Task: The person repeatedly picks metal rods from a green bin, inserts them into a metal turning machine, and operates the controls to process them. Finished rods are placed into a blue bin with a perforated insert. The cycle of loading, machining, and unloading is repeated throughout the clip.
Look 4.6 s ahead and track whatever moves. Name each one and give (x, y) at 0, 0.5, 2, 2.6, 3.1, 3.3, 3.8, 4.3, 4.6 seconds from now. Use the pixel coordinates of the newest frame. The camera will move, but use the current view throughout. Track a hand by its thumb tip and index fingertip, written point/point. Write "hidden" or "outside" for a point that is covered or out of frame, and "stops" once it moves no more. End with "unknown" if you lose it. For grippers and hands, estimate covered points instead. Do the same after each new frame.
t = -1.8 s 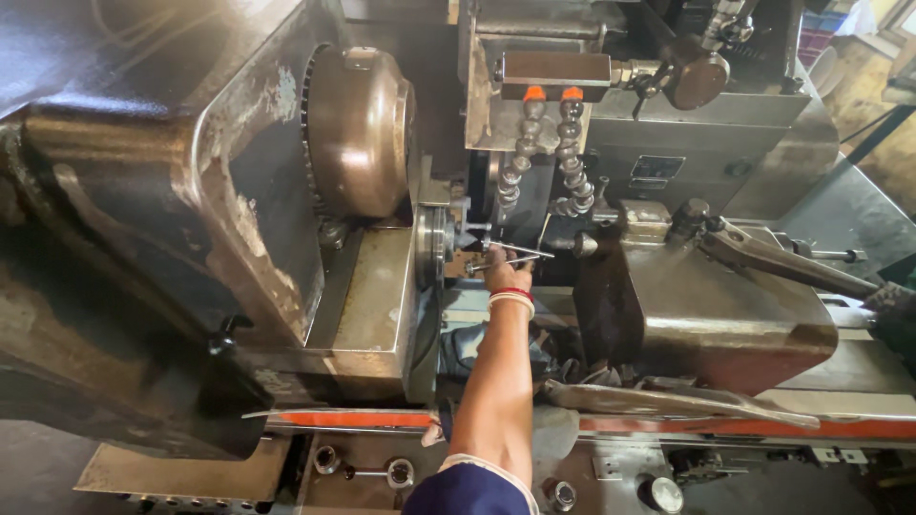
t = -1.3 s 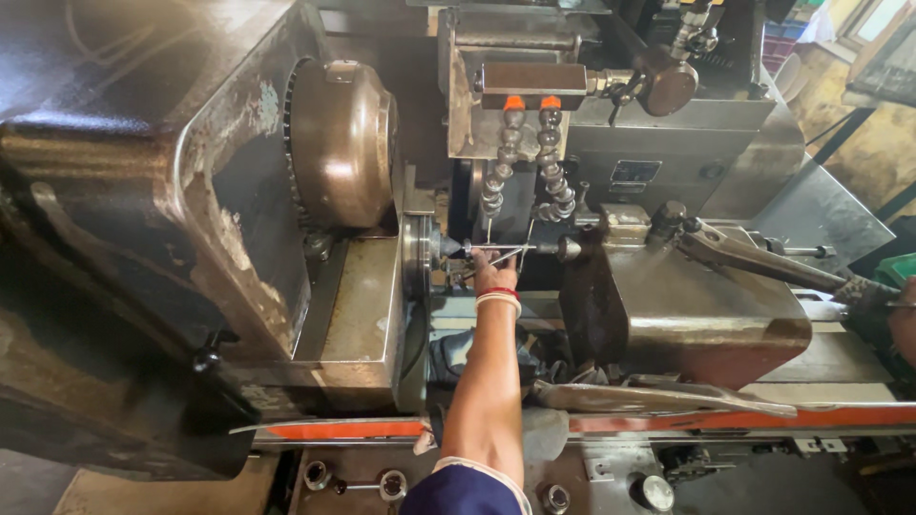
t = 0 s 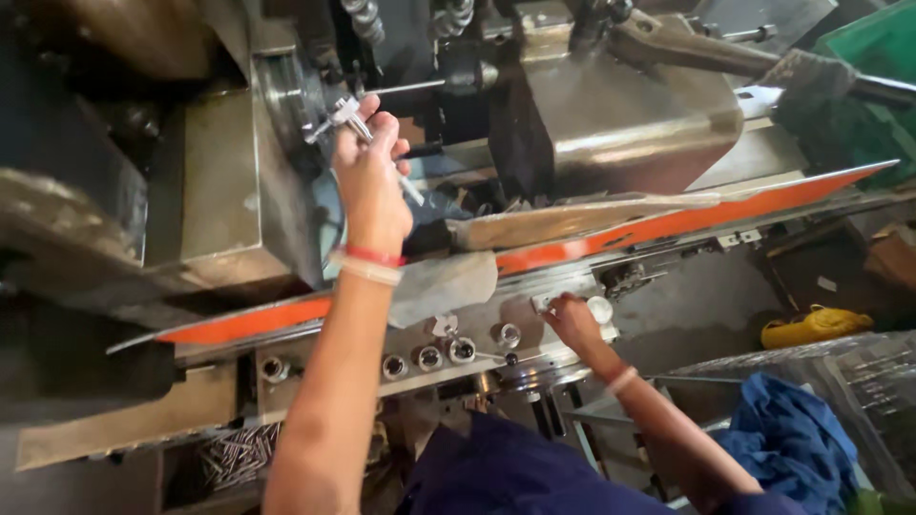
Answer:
steel rod: (384, 157) (200, 506) outside outside outside outside outside outside outside
small metal drive dog clamp: (341, 114) (152, 462) outside outside outside outside outside outside outside
small flat metal snap gauge: (544, 303) (534, 325) outside outside outside outside outside outside outside
left hand: (387, 124)/(373, 103) (147, 482)/(198, 434) outside outside outside outside outside outside outside
right hand: (544, 314)/(552, 312) (543, 337)/(535, 324) outside outside outside outside outside outside outside

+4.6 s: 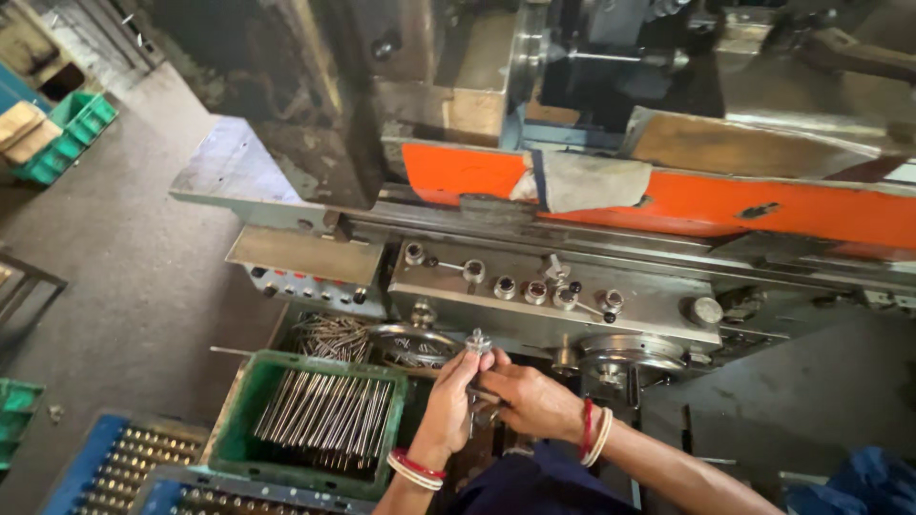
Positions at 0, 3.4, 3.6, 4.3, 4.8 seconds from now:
steel rod: (474, 389) hidden hidden (294, 439) (255, 419)
small metal drive dog clamp: (478, 343) hidden (291, 493) (255, 418) (249, 416)
small flat metal snap gauge: (485, 393) (646, 280) stops
small control lever with black ball knob: (448, 266) (445, 289) (440, 292) (446, 270) (446, 270)
thin metal hex key: hidden hidden hidden (299, 395) (282, 385)
left hand: (472, 348)/(484, 365) (362, 413)/(349, 419) (291, 463)/(277, 470) (260, 389)/(274, 402) (247, 384)/(261, 397)
right hand: (494, 411)/(484, 388) (466, 343)/(474, 297) (444, 310)/(449, 280) (303, 381)/(316, 401) (293, 370)/(310, 390)

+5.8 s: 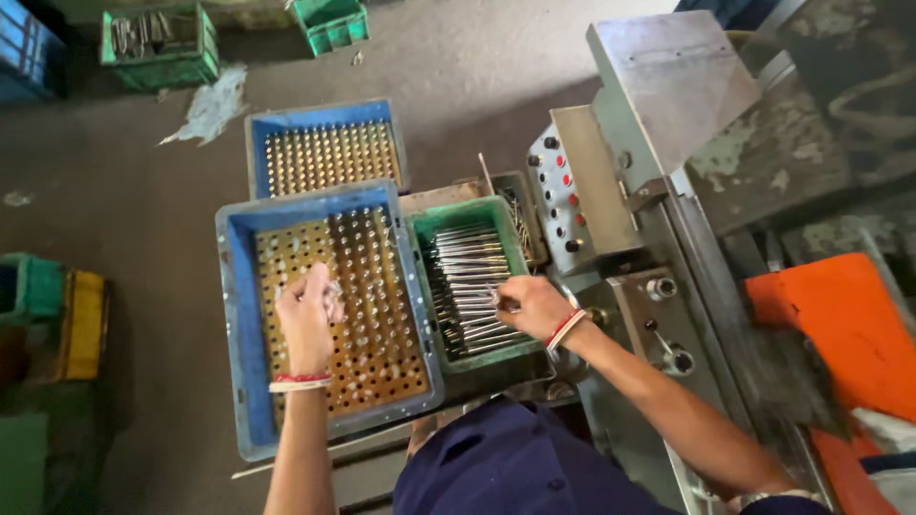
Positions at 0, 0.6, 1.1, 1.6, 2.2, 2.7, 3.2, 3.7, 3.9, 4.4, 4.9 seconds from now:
steel rod: hidden hidden hidden (531, 293) (566, 277) (532, 350) (589, 328) (554, 284) (574, 291) (647, 315) outside
small metal drive dog clamp: (329, 298) (362, 300) (391, 302) (490, 264) (569, 273) (575, 304) (595, 332) (557, 281) (584, 280) (682, 275) outside
thin metal hex key: hidden hidden hidden hidden (604, 329) (683, 325) (589, 361) hidden hidden hidden hidden
left hand: (319, 269)/(328, 294) (384, 338)/(380, 348) (417, 297)/(402, 300) (483, 233)/(495, 263) (595, 272)/(586, 269) (605, 304)/(586, 328) (622, 330)/(603, 350) (559, 257)/(569, 272) (519, 256)/(525, 268) (699, 261)/(700, 265) outside
right hand: (502, 313)/(503, 304) (500, 338)/(512, 331) (523, 305)/(519, 304) (558, 315)/(570, 320) (591, 346)/(599, 346) (628, 368)/(630, 353) (585, 375)/(597, 418) (671, 456)/(653, 475) unknown

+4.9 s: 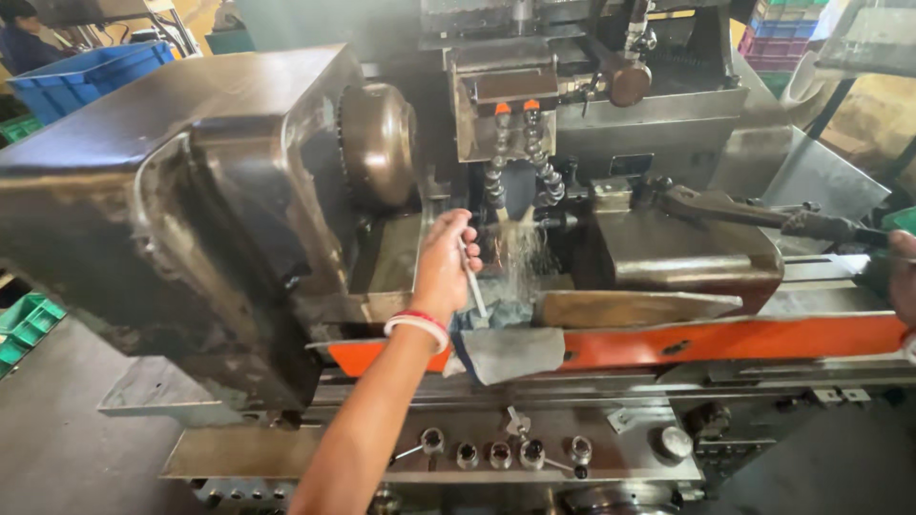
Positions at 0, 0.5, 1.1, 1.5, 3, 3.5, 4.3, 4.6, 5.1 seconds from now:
steel rod: (515, 225) (515, 225) (515, 225) (515, 225) (512, 231) (505, 243) (508, 245) (507, 239) (516, 247)
steel rod: (471, 279) (500, 277) (521, 276) (532, 276) (525, 255) (532, 260) (509, 234) (509, 227) (499, 226)
small metal drive dog clamp: (458, 236) hidden hidden hidden hidden hidden (482, 235) (484, 231) (472, 228)
small metal drive dog clamp: hidden hidden hidden (482, 236) (484, 236) (492, 242) (479, 259) stops
long metal tailstock lever with wrapped grip: (759, 217) (745, 216) (738, 211) (741, 213) (750, 225) (745, 227) (738, 223) (736, 221) (715, 206)
thin metal hex key: hidden hidden (834, 232) (834, 235) (855, 254) (841, 268) (834, 263) (831, 260) hidden
left hand: (461, 219)/(464, 218) (520, 275)/(520, 274) (531, 289)/(529, 289) (521, 232)/(523, 238) (491, 225)/(509, 230) (493, 239)/(501, 240) (490, 242)/(492, 239) (491, 239)/(490, 236) (508, 237)/(510, 234)
right hand: (871, 249)/(868, 257) (831, 209)/(832, 231) (811, 197)/(817, 219) (804, 209)/(824, 221) (842, 234)/(844, 266) (829, 237)/(839, 262) unknown

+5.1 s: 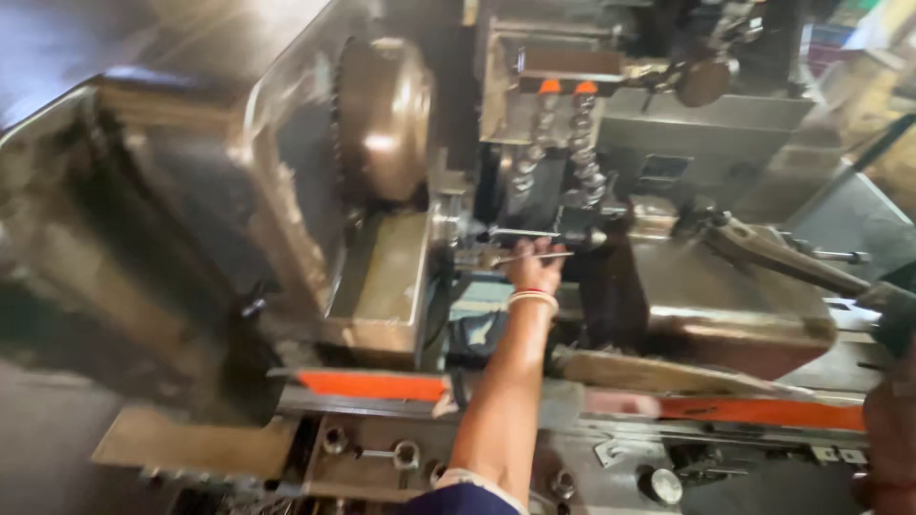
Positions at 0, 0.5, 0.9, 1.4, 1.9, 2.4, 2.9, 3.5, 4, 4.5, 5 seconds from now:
steel rod: (532, 256) (333, 387) outside outside outside outside hidden hidden hidden hidden hidden
small metal drive dog clamp: (484, 259) (358, 368) outside outside outside outside hidden hidden outside outside outside
left hand: (522, 240)/(524, 236) (393, 365)/(366, 358) outside outside outside outside outside outside outside outside outside
right hand: (834, 330)/(852, 316) (399, 488)/(385, 459) (347, 495)/(344, 467) outside outside outside outside outside outside outside outside

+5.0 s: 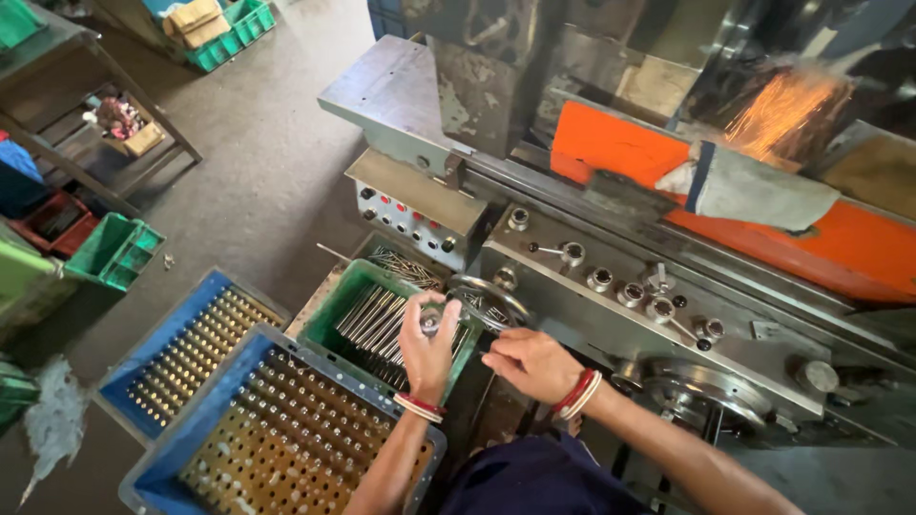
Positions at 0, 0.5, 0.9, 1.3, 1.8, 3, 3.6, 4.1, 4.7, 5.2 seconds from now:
steel rod: (429, 323) (433, 393) (435, 344) (430, 370) (425, 306) hidden hidden (761, 176) (784, 145) (784, 145)
small metal drive dog clamp: (429, 318) (440, 338) (440, 340) (424, 319) (414, 268) hidden hidden hidden hidden hidden
thin metal hex key: (490, 328) (503, 309) (468, 368) (652, 420) (845, 476) outside outside outside outside outside
left hand: (449, 305)/(442, 307) (460, 322)/(460, 346) (469, 325)/(464, 351) (417, 304)/(423, 310) (407, 248)/(412, 250) (797, 143)/(791, 149) (787, 151)/(781, 153) (788, 109)/(782, 113) (787, 75)/(785, 88) (782, 77)/(780, 92)
right hand: (487, 361)/(500, 363) (496, 364)/(489, 348) (475, 388)/(516, 392) (543, 380)/(577, 393) (839, 507)/outside outside outside outside outside outside

